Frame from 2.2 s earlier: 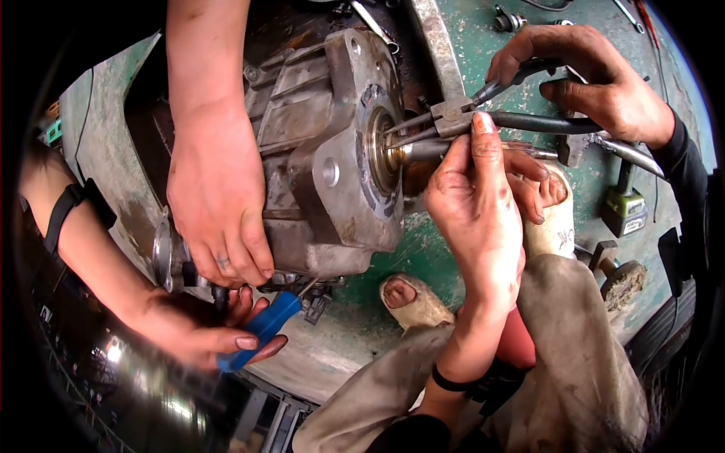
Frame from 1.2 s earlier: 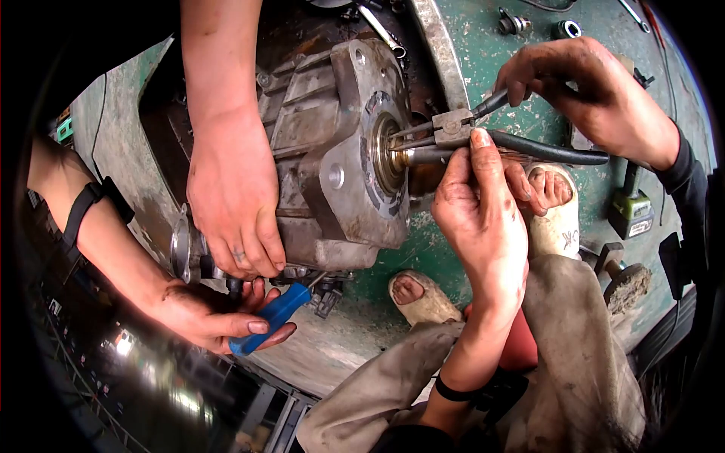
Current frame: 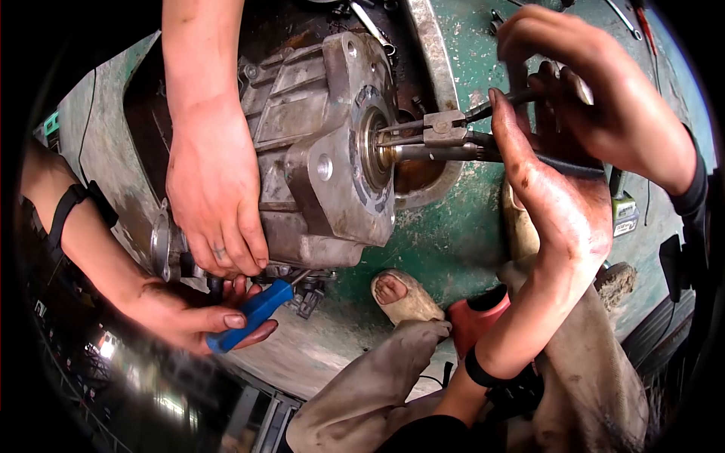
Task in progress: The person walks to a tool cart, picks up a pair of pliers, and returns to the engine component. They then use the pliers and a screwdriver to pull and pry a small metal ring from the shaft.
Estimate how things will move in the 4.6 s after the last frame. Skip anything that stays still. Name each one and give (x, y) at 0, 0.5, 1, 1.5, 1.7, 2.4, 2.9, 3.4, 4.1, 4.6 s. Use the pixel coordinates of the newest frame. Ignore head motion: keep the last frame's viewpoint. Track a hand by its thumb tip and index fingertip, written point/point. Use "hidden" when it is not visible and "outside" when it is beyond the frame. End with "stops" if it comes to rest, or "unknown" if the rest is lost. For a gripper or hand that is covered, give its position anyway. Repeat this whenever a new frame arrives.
black-handled snap ring pliers: (464, 127) (463, 127) (465, 125) (464, 121) (452, 133) (443, 183) (513, 170) (518, 211) (432, 206) (427, 201)
left hand: (494, 100)/(525, 56) (491, 96)/(505, 57) (448, 96)/(475, 84) (455, 99)/(484, 96) (302, 152)/(327, 141) (413, 158)/(439, 164) (542, 163)/(542, 185) (249, 408)/(239, 391) (385, 256)/(392, 240) (389, 220)/(403, 215)
right hand: (555, 81)/(530, 52) (548, 175)/(528, 69) (589, 165)/(537, 73) (556, 141)/(532, 75) (555, 148)/(534, 82) (512, 198)/(511, 160) (537, 222)/(546, 211) (535, 253)/(546, 229) (466, 245)/(477, 211) (459, 247)/(469, 204)

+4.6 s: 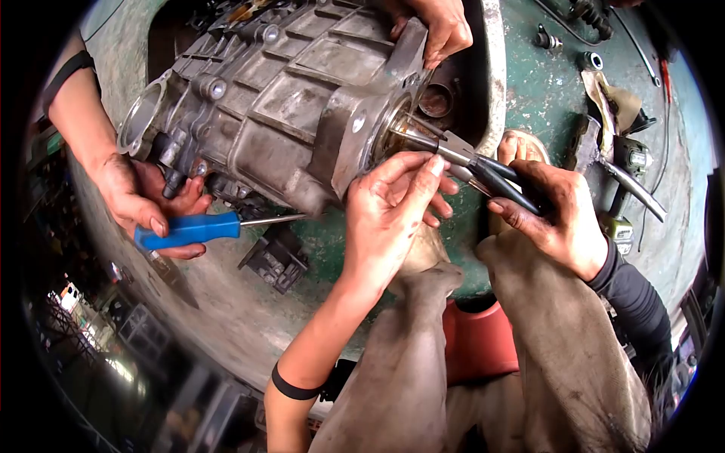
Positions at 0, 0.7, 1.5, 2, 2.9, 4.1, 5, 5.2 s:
black-handled snap ring pliers: (471, 159) (477, 163) (474, 159) (473, 159) (472, 156) (472, 151) (456, 140) (457, 144)
left hand: (439, 161)/(447, 165) (447, 145)/(455, 166) (447, 141)/(455, 164) (444, 142)/(454, 164) (487, 162)/(490, 191) (535, 229)/(541, 202) (509, 203)/(523, 135) (507, 210)/(516, 137)
right hand: (499, 210)/(511, 170) (510, 228)/(515, 183) (516, 229)/(513, 156) (515, 232)/(513, 158) (519, 169)/(500, 158) (511, 159)/(496, 148) (520, 159)/(506, 123) (521, 146)/(509, 130)

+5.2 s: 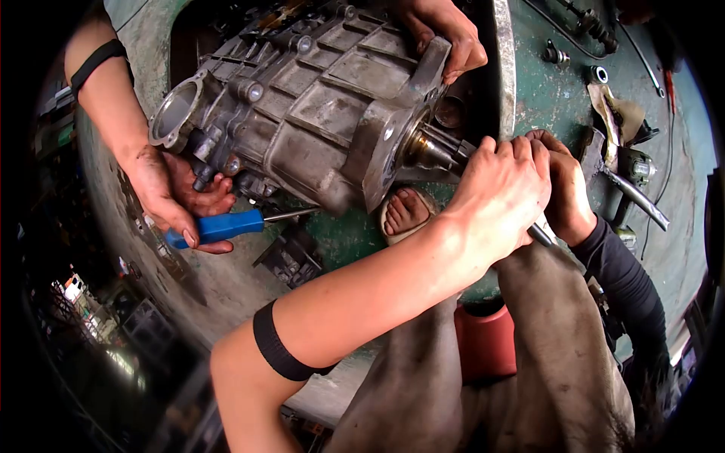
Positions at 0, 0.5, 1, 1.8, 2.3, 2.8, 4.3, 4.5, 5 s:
black-handled snap ring pliers: (470, 154) (484, 162) (479, 169) (477, 168) (478, 168) (479, 169) hidden hidden hidden
left hand: (514, 215)/(523, 148) (548, 233)/(533, 189) (544, 233)/(547, 188) (540, 230)/(535, 187) (542, 233)/(527, 193) (541, 235)/(523, 204) (581, 227)/(620, 238) (584, 229)/(605, 220) (541, 223)/(528, 204)
right hand: (528, 157)/(517, 141) (552, 118)/(536, 126) (558, 134)/(536, 136) (557, 137)/(537, 139) (552, 138)/(532, 136) (550, 139)/(531, 137) stops

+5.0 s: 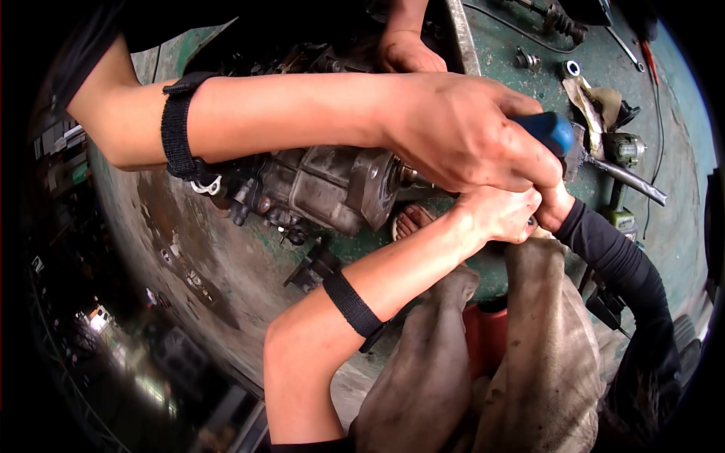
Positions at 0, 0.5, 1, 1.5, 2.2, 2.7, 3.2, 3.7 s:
black-handled snap ring pliers: hidden hidden hidden (521, 229) (414, 253) (387, 257) (391, 243) (470, 257)
left hand: (524, 219)/(511, 205) (536, 208)/(519, 193) (482, 192)/(471, 177) (540, 267)/(535, 258) (415, 295)/(406, 297) (368, 284)/(369, 289) (376, 273)/(374, 276) (457, 298)/(450, 271)
right hand: (519, 144)/(500, 151) (519, 121)/(501, 129) (513, 130)/(497, 139) (531, 231)/(521, 231) (416, 250)/(400, 262) (384, 247)/(368, 258) (382, 248)/(377, 253) (467, 269)/(463, 273)

